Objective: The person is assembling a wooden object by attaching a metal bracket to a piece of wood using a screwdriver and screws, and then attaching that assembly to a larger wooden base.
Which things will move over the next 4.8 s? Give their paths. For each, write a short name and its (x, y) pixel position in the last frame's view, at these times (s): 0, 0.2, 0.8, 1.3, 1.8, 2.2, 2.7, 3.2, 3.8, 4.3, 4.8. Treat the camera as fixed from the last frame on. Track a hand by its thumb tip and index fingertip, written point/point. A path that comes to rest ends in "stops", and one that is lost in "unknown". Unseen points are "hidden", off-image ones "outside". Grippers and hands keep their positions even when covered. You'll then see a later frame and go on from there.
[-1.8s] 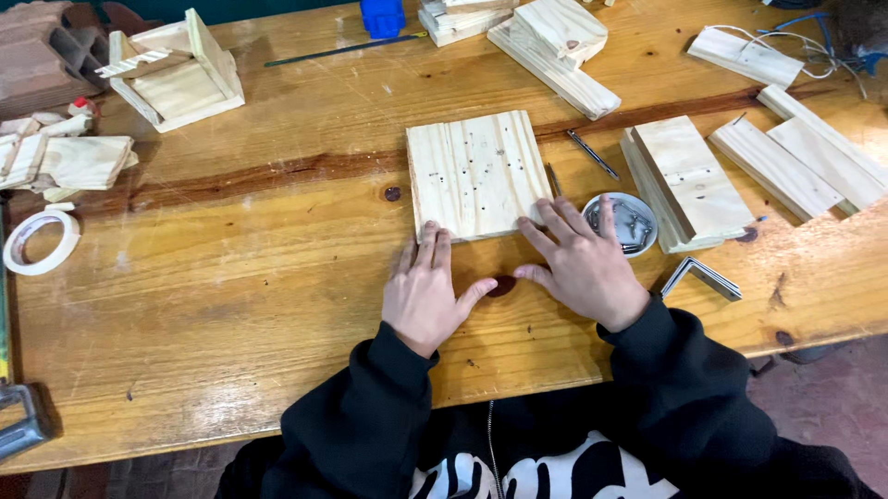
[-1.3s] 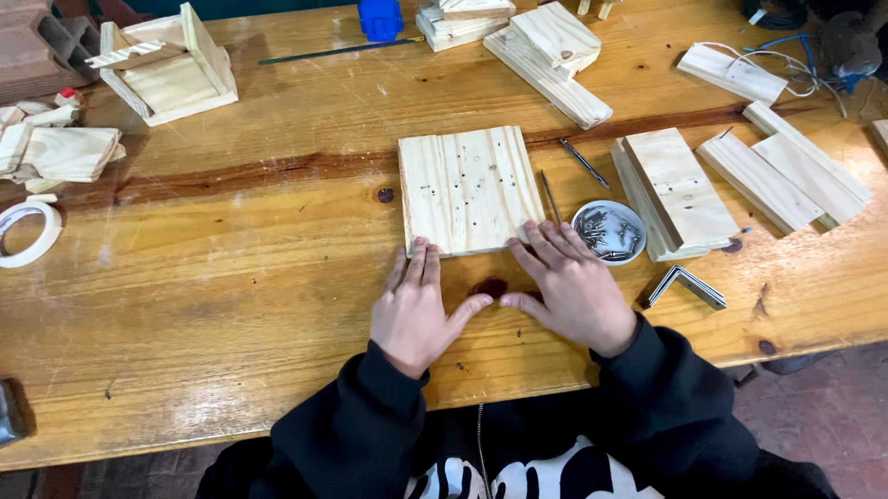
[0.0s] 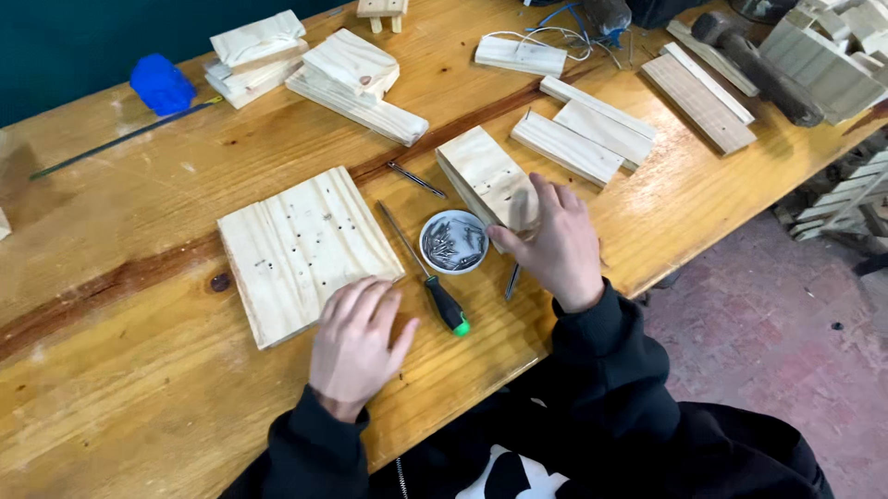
small rectangular wooden plank with drilled holes: (493, 177) (496, 178) (360, 316) (363, 358) (361, 358) (350, 367) (350, 367) (350, 367) (350, 367) (356, 362) (370, 388)
metal L-shaped bracket: (519, 259) (519, 259) (519, 259) (519, 259) (519, 259) (519, 259) (519, 259) (457, 292) (369, 343) (369, 350) (373, 362)
left hand: (419, 321)/(403, 293) (409, 318)/(392, 293) (346, 357)/(279, 303) (350, 412)/(303, 349) (357, 412)/(309, 347) (488, 377)/(464, 333) (522, 364)/(505, 316) (457, 340)/(438, 313) (331, 350)/(333, 338) (355, 398)/(329, 352) (356, 422)/(346, 375)
right hand: (495, 233)/(535, 175) (496, 226)/(537, 176) (414, 344)/(396, 278) (417, 370)/(387, 313) (425, 355)/(408, 298) (547, 274)/(551, 252) (561, 272)/(566, 265) (508, 283)/(517, 291) (395, 360)/(378, 331) (387, 377)/(384, 370) (394, 393)/(380, 350)

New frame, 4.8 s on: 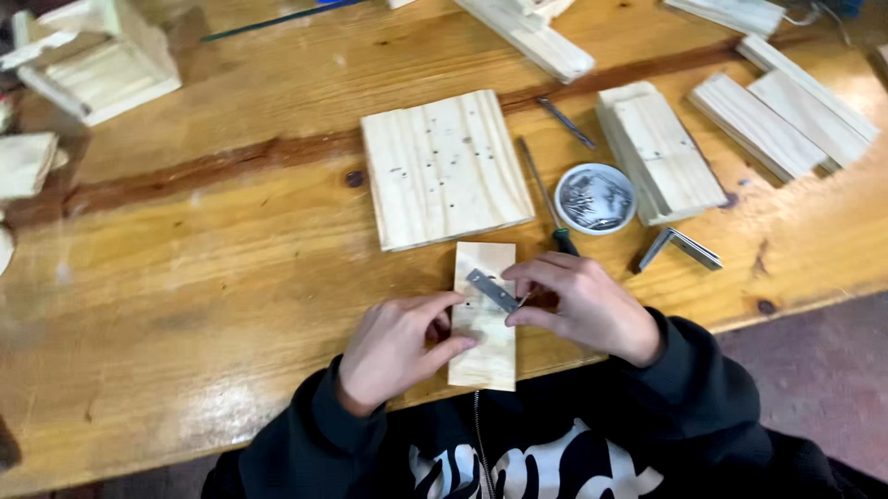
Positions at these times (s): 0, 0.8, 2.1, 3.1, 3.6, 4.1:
left hand: (468, 342)/(464, 297) (467, 338)/(458, 302) (474, 335)/(463, 307) (491, 332)/(477, 306) stops
right hand: (509, 327)/(505, 283) (516, 318)/(507, 299) (517, 310)/(505, 289) (588, 209)/(576, 200) (594, 207)/(580, 203) (587, 208)/(577, 201)

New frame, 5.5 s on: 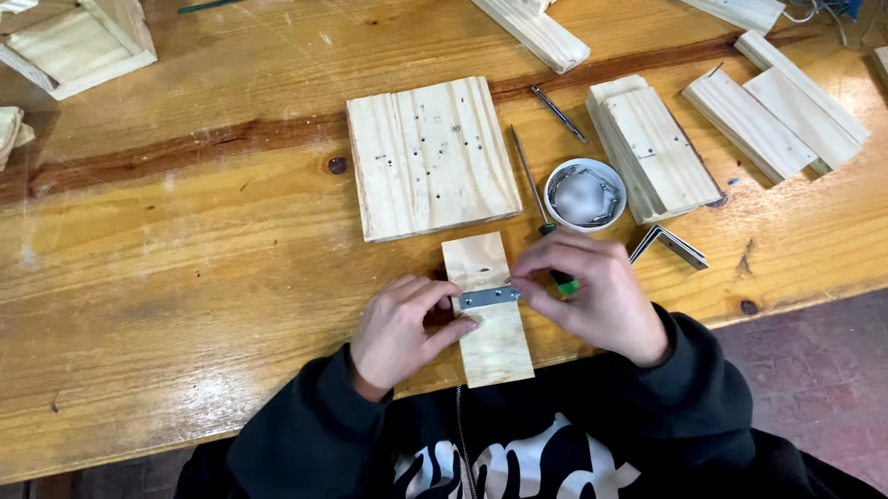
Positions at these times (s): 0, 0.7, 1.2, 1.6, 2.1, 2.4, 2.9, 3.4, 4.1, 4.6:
metal L-shaped bracket: (490, 297) (482, 298) (482, 298) (492, 296) (498, 296) (502, 294) (507, 293) stops
screwdriver with black and green handle: (547, 227) (547, 227) (547, 227) (547, 227) (547, 232) (615, 212) (631, 266) (561, 244) (566, 232) (572, 254)
small metal screw: (509, 281) (496, 291) (495, 293) (497, 293) (497, 290) (497, 289) (497, 287) (498, 297) (499, 299) (501, 312)
left hand: (471, 325)/(459, 297) (471, 324)/(459, 296) (470, 323)/(458, 295) (470, 322)/(456, 294) (499, 305)/(488, 285) (502, 306)/(491, 284) (501, 305)/(492, 292) (499, 304)/(494, 295) (500, 305)/(495, 296) (505, 304)/(502, 295)
right hand: (517, 280)/(511, 276) (505, 293)/(499, 289) (501, 298)/(501, 291) (518, 308)/(520, 260) (542, 264)/(563, 238) (615, 224)/(648, 204) (668, 248)/(810, 234) (562, 245)/(642, 176) (556, 216)/(626, 153) (565, 230)/(653, 179)

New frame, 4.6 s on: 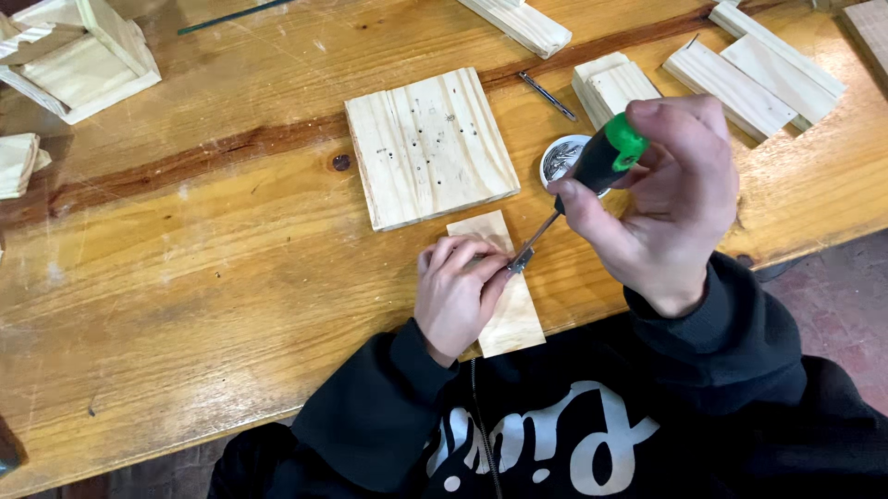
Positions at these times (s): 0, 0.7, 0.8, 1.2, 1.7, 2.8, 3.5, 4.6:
screwdriver with black and green handle: (570, 197) (559, 195) (557, 196) (549, 196) (563, 198) (575, 192) (540, 208) (566, 197)
right hand: (562, 176)/(636, 113) (579, 185)/(617, 106) (581, 191)/(612, 116) (551, 194)/(597, 112) (559, 192)/(636, 114) (554, 187)/(657, 113) (533, 207)/(588, 138) (583, 193)/(643, 129)

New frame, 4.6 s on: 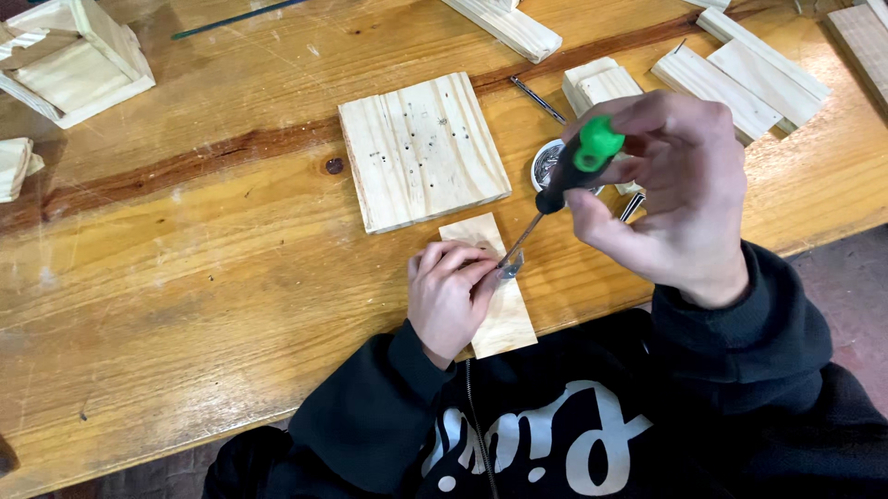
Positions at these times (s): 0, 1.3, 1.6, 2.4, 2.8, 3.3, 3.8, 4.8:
screwdriver with black and green handle: (552, 198) (525, 213) (518, 217) (511, 215) (525, 209) (527, 217) (517, 215) (536, 211)
left hand: (502, 273)/(498, 265) (498, 288)/(483, 267) stops
right hand: (569, 195)/(625, 132) (526, 208)/(570, 146) (503, 228)/(525, 174) (510, 217)/(522, 164) (516, 212)/(548, 147) (537, 212)/(552, 153) (528, 214)/(533, 153) (511, 212)/(566, 160)

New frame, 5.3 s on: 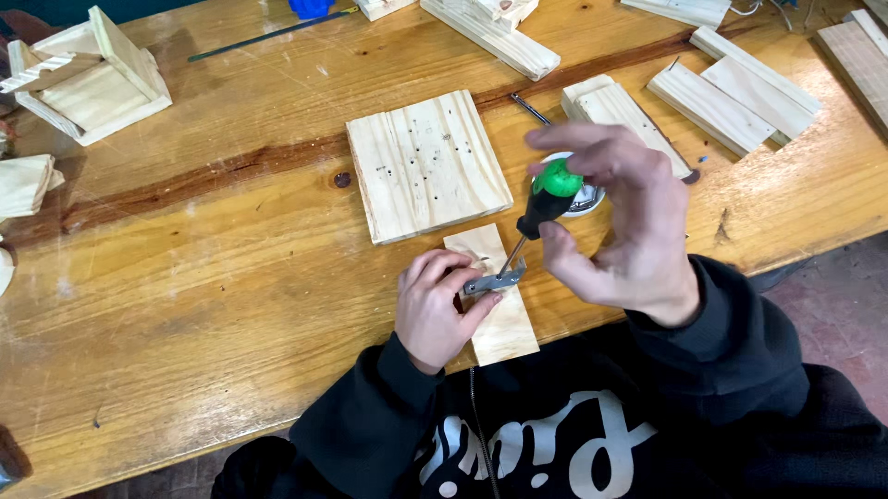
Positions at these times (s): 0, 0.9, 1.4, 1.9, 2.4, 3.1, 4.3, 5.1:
screwdriver with black and green handle: (531, 225) (523, 215) (526, 220) (527, 222) (528, 220) (613, 167) (550, 232) (550, 232)
left hand: (497, 297)/(481, 274) (498, 297)/(482, 273) (498, 297)/(482, 273) (500, 297)/(485, 275) (500, 297)/(483, 275) (493, 339)/(480, 279) (506, 318)/(481, 265) (505, 320)/(479, 265)
right hand: (541, 215)/(577, 167) (541, 208)/(562, 154) (527, 213)/(564, 164) (509, 219)/(552, 168) (505, 221)/(547, 166) (634, 177)/(697, 162) (566, 198)/(558, 203) (570, 192)/(563, 187)

